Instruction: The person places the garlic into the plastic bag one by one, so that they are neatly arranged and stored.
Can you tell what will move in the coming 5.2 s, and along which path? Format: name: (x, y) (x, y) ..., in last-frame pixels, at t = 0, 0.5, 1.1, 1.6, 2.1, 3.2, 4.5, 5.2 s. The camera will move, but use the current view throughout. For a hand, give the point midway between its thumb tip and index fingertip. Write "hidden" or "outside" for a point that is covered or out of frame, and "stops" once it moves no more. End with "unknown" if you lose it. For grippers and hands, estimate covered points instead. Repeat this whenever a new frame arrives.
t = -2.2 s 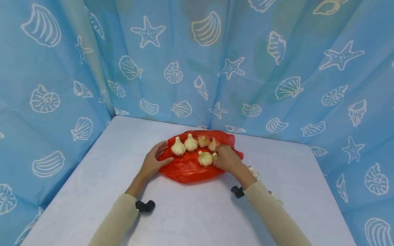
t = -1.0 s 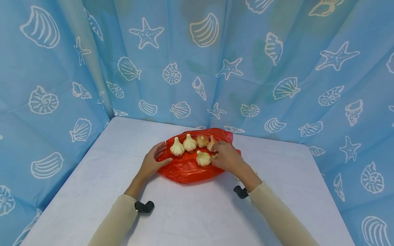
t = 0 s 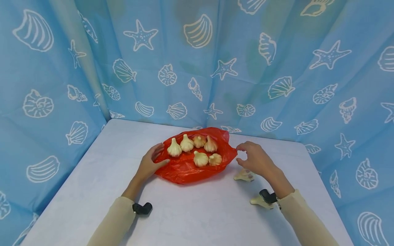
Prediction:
white garlic bulb: (246, 176) (246, 176) (243, 174) (243, 173) (245, 166) (238, 147) (188, 148) (183, 156)
right hand: (236, 154) (240, 167) (242, 173) (242, 173) (241, 167) (232, 146) (186, 147) (183, 154)

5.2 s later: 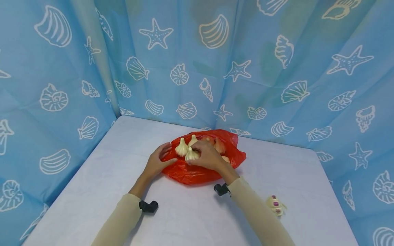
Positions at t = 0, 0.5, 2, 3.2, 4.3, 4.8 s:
right hand: (192, 154) (193, 157) (195, 158) (233, 154) (265, 200) (266, 203)

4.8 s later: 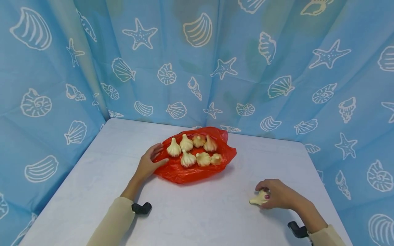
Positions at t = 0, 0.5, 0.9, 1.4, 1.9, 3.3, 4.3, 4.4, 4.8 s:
garlic bulb with purple marks: (262, 198) (260, 195) (253, 189) (247, 181) (232, 172) (175, 152) (171, 159) stops
right hand: (257, 196) (255, 193) (249, 188) (242, 182) (227, 171) (174, 149) (172, 158) stops

